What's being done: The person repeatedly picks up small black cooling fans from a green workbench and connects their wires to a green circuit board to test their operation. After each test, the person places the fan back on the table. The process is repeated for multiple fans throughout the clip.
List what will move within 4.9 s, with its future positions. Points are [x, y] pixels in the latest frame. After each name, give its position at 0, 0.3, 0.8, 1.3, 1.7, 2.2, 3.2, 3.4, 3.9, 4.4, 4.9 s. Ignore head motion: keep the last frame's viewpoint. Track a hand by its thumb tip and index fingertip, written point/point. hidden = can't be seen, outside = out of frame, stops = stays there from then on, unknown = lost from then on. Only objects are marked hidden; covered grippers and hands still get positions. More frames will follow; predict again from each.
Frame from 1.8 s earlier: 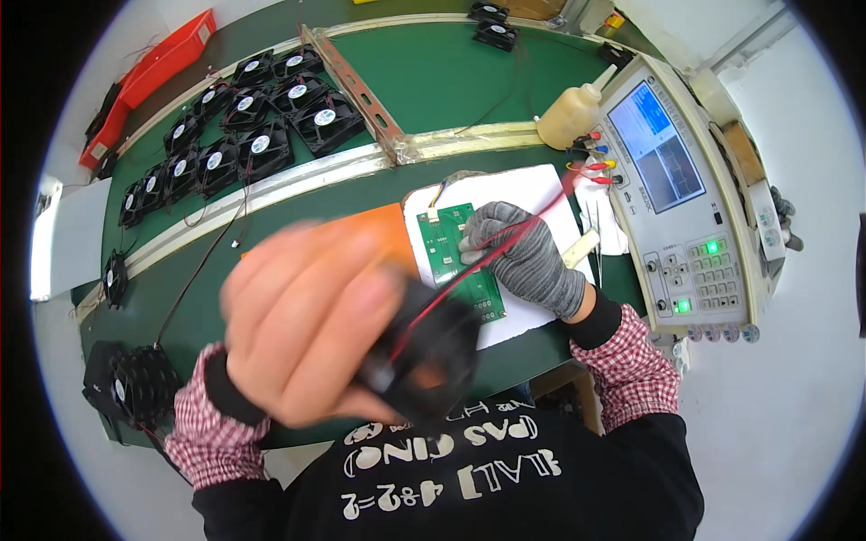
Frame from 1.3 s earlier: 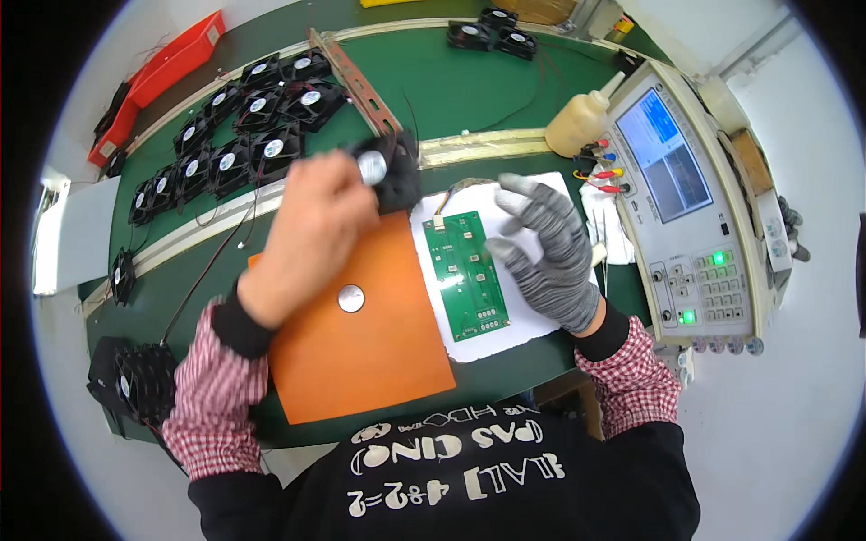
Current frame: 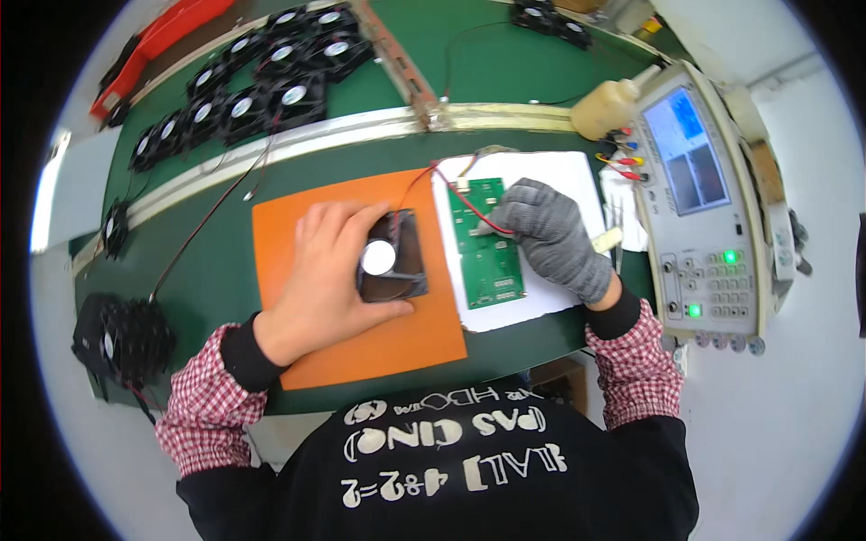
black cooling fan: [384, 257] [398, 413] [370, 373] [571, 25] stops
black cooling fan: [295, 99] [295, 99] [295, 99] [283, 100] [476, 355] [377, 256] [303, 414] [269, 370] [497, 38] [523, 12] [523, 12]
black cooling fan: [338, 53] [338, 53] [338, 53] [338, 53] [338, 53] [338, 53] [338, 53] [338, 53] [405, 210] [463, 335] [377, 251]
left hand: [391, 304]/[390, 208] [380, 425]/[330, 321] [381, 384]/[327, 304] [327, 98]/[312, 77] [397, 361]/[398, 359] [315, 268]/[326, 264] [352, 444]/[360, 369] [332, 455]/[365, 341] [407, 73]/[403, 20] [385, 330]/[388, 331] [353, 297]/[355, 283]
right hand: [505, 233]/[489, 226] [497, 235]/[487, 228] [495, 237]/[486, 227] [509, 203]/[518, 167] [484, 279]/[453, 249] [505, 223]/[501, 213] [500, 233]/[497, 220] [496, 232]/[495, 220] [512, 216]/[509, 207] [493, 265]/[474, 227] [498, 227]/[498, 212]

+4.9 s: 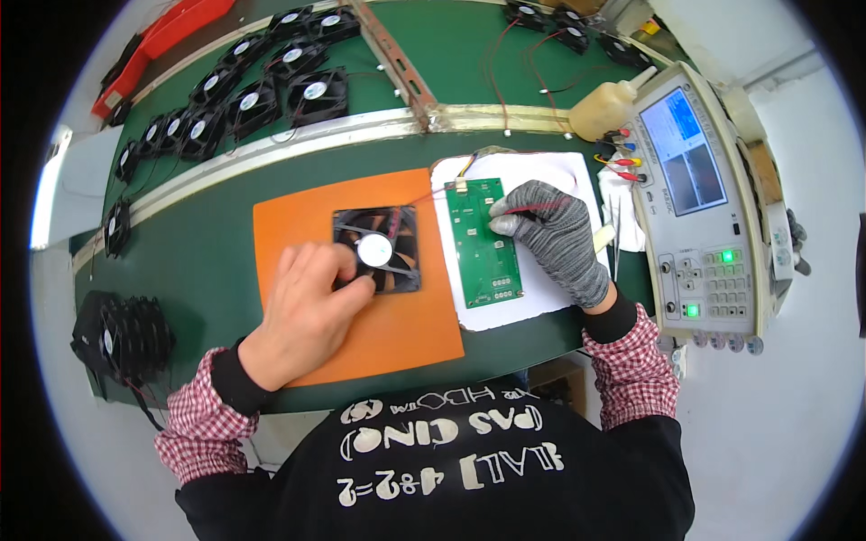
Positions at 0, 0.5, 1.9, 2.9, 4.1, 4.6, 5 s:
black cooling fan: [376, 250] [386, 255] [445, 361] [630, 39] stops
black cooling fan: [318, 96] [318, 96] [318, 96] [192, 111] [367, 257] [257, 487] [385, 423]
left hand: [352, 296]/[353, 282] [392, 311]/[399, 200] [354, 346]/[291, 289] [206, 131]/[146, 83] [376, 296]/[378, 212] [133, 363]/[329, 465] [335, 375]/[254, 410]
right hand: [497, 228]/[497, 213] [494, 233]/[498, 217] [485, 236]/[497, 225] [495, 391]/[489, 372] [495, 236]/[483, 228] [495, 233]/[493, 222] [491, 232]/[490, 222]

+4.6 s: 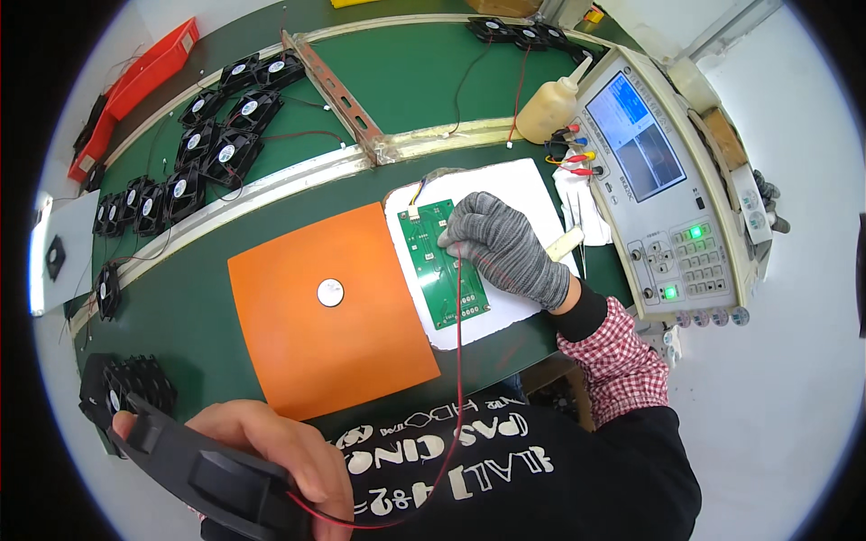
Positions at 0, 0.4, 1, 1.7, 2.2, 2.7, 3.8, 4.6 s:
black cooling fan: [216, 476] [290, 433] [526, 39] stops
black cooling fan: [233, 156] [233, 156] [228, 154] [201, 235] [343, 283] [307, 485] [520, 71] [520, 71]
black cooling fan: [253, 111] [253, 111] [253, 111] [253, 111] [253, 111] [253, 111] [283, 102] [337, 305]
left hand: [141, 411]/[299, 480] [301, 406]/[230, 436] [251, 155]/[238, 149] [175, 192]/[186, 192] [357, 330]/[339, 233] [293, 472]/[293, 433] [298, 122]/[261, 86] [294, 296]/[327, 270]
right hand: [454, 252]/[450, 242] [450, 251]/[447, 243] [456, 235]/[458, 208] [458, 302]/[444, 291] [455, 264]/[435, 237] [450, 250]/[443, 239] [463, 223]/[463, 210] [451, 245]/[450, 234]

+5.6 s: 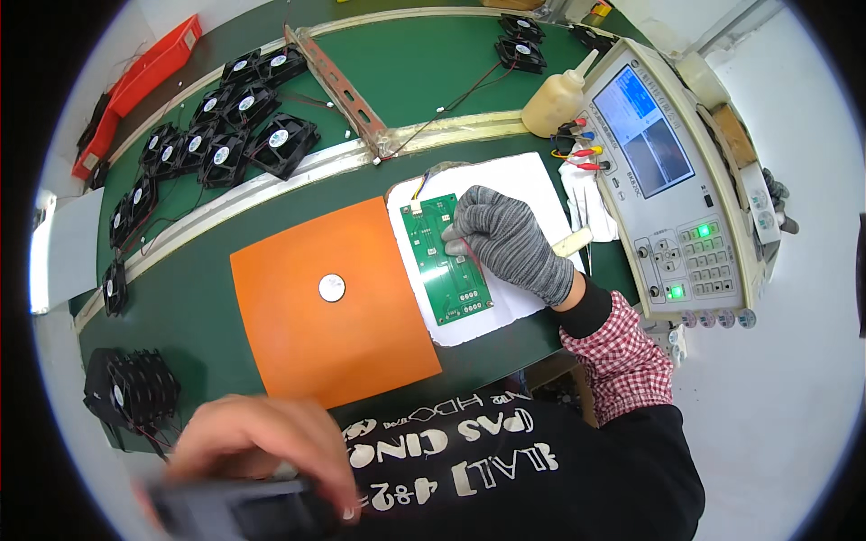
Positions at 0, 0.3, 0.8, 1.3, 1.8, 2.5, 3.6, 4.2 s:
black cooling fan: [244, 509] [218, 479] [409, 52] [500, 19] stops
black cooling fan: [283, 143] [283, 143] [355, 274] [429, 379] [330, 296] [332, 305] [432, 127] [420, 23]
black cooling fan: [223, 160] [223, 160] [223, 160] [223, 160] [223, 160] [223, 160] [223, 160] [465, 410]
left hand: [184, 492]/[311, 487] [218, 463]/[316, 469] [342, 125]/[294, 51] [399, 402]/[444, 401] [310, 305]/[344, 284] [352, 345]/[339, 246] [402, 198]/[358, 99] [386, 418]/[391, 414]
right hand: [450, 254]/[454, 239] [451, 250]/[451, 236] [448, 241]/[457, 230] [436, 307]/[399, 280] [454, 241]/[454, 228] [448, 253]/[451, 240] [451, 250]/[457, 236] [441, 319]/[413, 290]

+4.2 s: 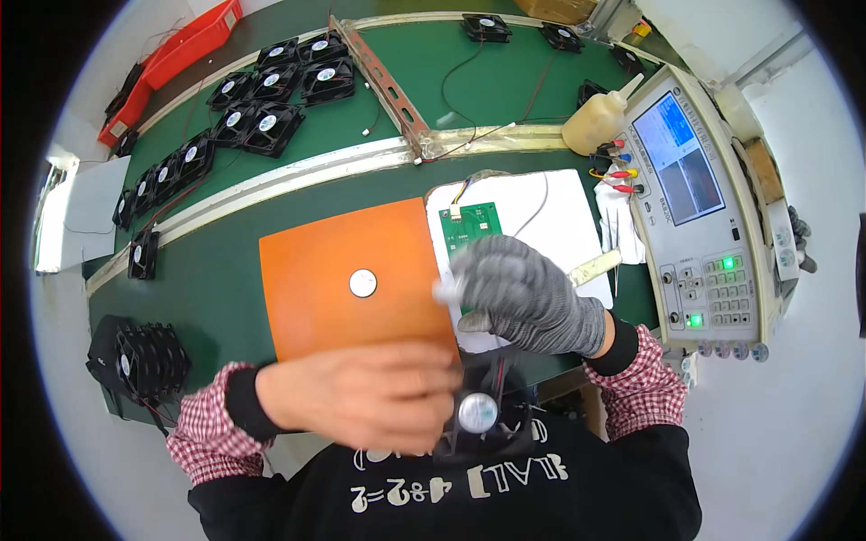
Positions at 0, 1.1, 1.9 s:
black cooling fan: [483, 408] [371, 284] [314, 451]
left hand: [406, 405]/[412, 402] [381, 325]/[374, 235] [345, 426]/[318, 379]
right hand: [474, 317]/[453, 284] [486, 259]/[494, 244] [481, 260]/[494, 250]

